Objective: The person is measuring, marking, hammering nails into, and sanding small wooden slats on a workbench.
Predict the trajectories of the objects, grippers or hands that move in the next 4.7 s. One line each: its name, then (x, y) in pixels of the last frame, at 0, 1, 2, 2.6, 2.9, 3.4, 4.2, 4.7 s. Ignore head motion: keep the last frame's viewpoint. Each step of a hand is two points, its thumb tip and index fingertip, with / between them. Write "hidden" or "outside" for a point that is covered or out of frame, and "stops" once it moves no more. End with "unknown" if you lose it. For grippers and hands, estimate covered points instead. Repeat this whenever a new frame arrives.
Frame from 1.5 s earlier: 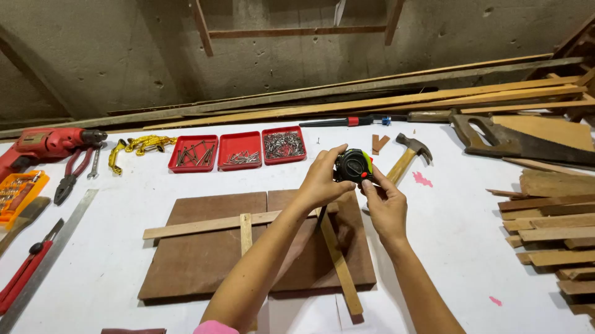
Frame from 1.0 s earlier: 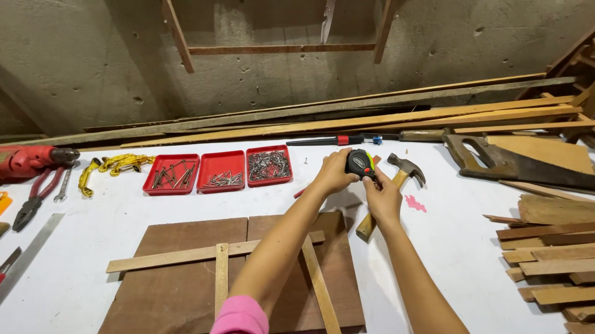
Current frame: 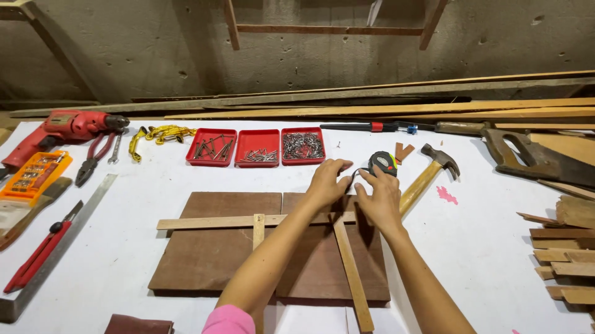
small metal nail: hidden hidden hidden hidden hidden hidden (305, 188) (321, 214)
left hand: (349, 178)/(350, 164) (283, 151)/(291, 144) (277, 145)/(284, 142) (295, 142)/(296, 141) (297, 146)/(292, 141) (294, 141)/(292, 139) (302, 192)/(301, 189) (308, 220)/(310, 217)
right hand: (357, 186)/(361, 171) (314, 161)/(302, 149) (317, 151)/(308, 147) (312, 150)/(303, 139) (315, 152)/(305, 139) (302, 143)/(301, 138) (309, 192)/(308, 185) (325, 219)/(324, 208)

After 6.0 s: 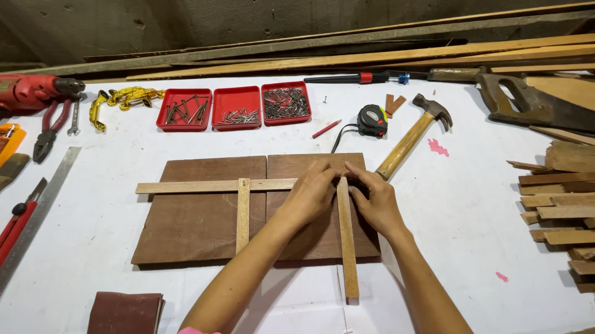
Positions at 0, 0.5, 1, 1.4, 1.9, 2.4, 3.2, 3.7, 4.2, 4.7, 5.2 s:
claw hammer with wooden handle: (412, 137) (412, 137) (412, 137) (412, 137) (412, 137) (412, 137) (425, 129) (412, 122) (334, 157) (330, 171) (330, 172)
small metal nail: hidden hidden hidden hidden hidden (409, 158) (449, 145) (429, 151) (354, 182) (344, 183) (345, 184)
left hand: (333, 189)/(338, 176) (334, 185)/(334, 178) (334, 185)/(333, 177) (335, 190)/(335, 177) (344, 174)/(348, 168) (407, 166)/(409, 154) (426, 143)/(431, 116) (420, 129)/(414, 117) (344, 176)/(332, 163) (330, 193)/(328, 169) (329, 194)/(327, 170)
right hand: (349, 190)/(347, 163) (347, 187)/(344, 168) (345, 186)/(341, 169) (344, 186)/(339, 169) (357, 176)/(353, 163) (412, 166)/(411, 161) (452, 148)/(449, 145) (433, 151)/(431, 148) (357, 184)/(357, 178) (348, 185)/(348, 182) (348, 185)/(349, 180)

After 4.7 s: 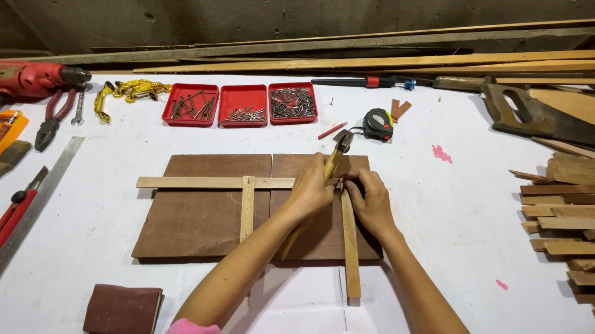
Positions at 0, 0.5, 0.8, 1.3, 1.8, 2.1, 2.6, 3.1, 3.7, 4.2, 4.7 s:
claw hammer with wooden handle: (329, 169) (329, 170) (329, 171) (322, 172) (320, 175) (321, 175) (325, 184) (330, 188) (331, 190) (329, 187) (321, 187)
left hand: (327, 191)/(327, 166) (327, 192)/(326, 168) (327, 192)/(325, 169) (324, 187)/(320, 168) (323, 193)/(321, 172) (320, 195)/(320, 174) (334, 193)/(324, 188) (336, 195)/(324, 195) (338, 197)/(324, 193) (333, 197)/(323, 193) (321, 198)/(317, 191)
right hand: (346, 183)/(346, 180) (346, 183)/(347, 179) (346, 184)/(346, 179) (349, 177)/(348, 171) (347, 183)/(345, 178) (346, 181)/(346, 176) (348, 178)/(359, 168) stops

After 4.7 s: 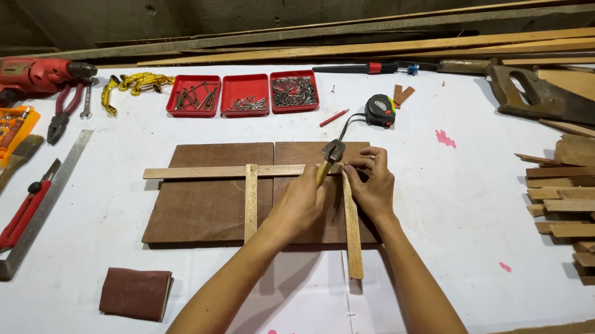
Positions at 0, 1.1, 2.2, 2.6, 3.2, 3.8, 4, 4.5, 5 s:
claw hammer with wooden handle: (321, 174) (322, 173) (332, 181) (335, 180) (333, 181) (316, 171) (314, 172) (311, 166) (312, 165)
left hand: (321, 185)/(316, 178) (321, 186)/(316, 176) (335, 193)/(325, 187) (337, 189)/(329, 186) (335, 190)/(327, 182) (316, 184)/(313, 175) (315, 184)/(309, 174) (310, 183)/(306, 160) (309, 184)/(305, 160)
right hand: (346, 166)/(362, 153) (346, 168)/(358, 155) (345, 180)/(356, 157) (343, 178)/(355, 160) (342, 177)/(356, 160) (339, 171)/(348, 157) stops

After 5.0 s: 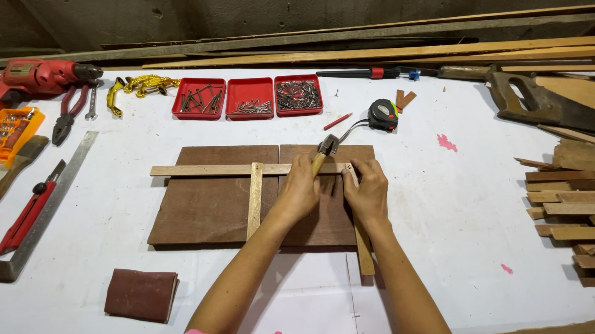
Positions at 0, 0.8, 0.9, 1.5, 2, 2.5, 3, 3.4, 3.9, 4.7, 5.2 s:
claw hammer with wooden handle: (316, 167) (323, 164) (332, 167) (431, 145) (440, 114) (430, 119) (431, 124) (417, 134) stops
short light wooden slat: (360, 227) (359, 225) (360, 222) (363, 203) stops
long pale wooden slat: (572, 209) (572, 209) (572, 209) (572, 209) (572, 209) (572, 209) (572, 209) (572, 209) (572, 209) (572, 209) outside
left hand: (314, 185)/(309, 163) (329, 175)/(320, 166) (342, 174)/(333, 170) (441, 150)/(432, 138) (449, 120)/(439, 109) (435, 126)/(427, 116) (444, 146)/(443, 135) (453, 185)/(453, 172) (512, 244)/(523, 229) outside (574, 213)/(571, 201)
right hand: (346, 172)/(353, 161) (350, 170)/(358, 153) (351, 172)/(359, 153) (449, 157)/(456, 135) (449, 127)/(452, 110) (438, 132)/(438, 118) (441, 155)/(446, 135) (449, 196)/(456, 173) (510, 255)/(527, 232) outside (587, 241)/(585, 234)

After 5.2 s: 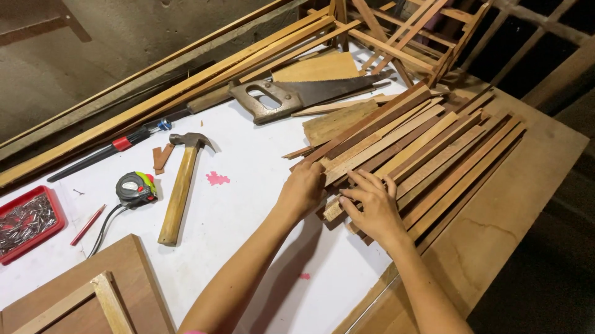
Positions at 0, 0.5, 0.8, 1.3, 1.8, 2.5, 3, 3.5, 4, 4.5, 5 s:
long pale wooden slat: (383, 145) (379, 128) (375, 138) (361, 128) (361, 128) (361, 128) (361, 128) (361, 128) (361, 128) (361, 128) hidden
short thin pale wooden slat: (346, 156) hidden hidden hidden (349, 156) (368, 177) (324, 197) (243, 246) (180, 306) outside outside
left hand: (324, 184)/(318, 176) (304, 167)/(306, 154) (318, 207)/(306, 196) (314, 176)/(311, 184) (310, 172)/(308, 189) (324, 192)/(313, 191) (284, 222)/(285, 210) (204, 280)/(212, 264) outside/(148, 328) outside outside
right hand: (343, 202)/(344, 194) (340, 203)/(344, 198) (344, 204)/(346, 200) (342, 200)/(345, 195) (347, 192)/(351, 181) (363, 181)/(357, 179) (308, 208)/(301, 204) (237, 259)/(221, 254) (182, 316)/(158, 317) outside outside

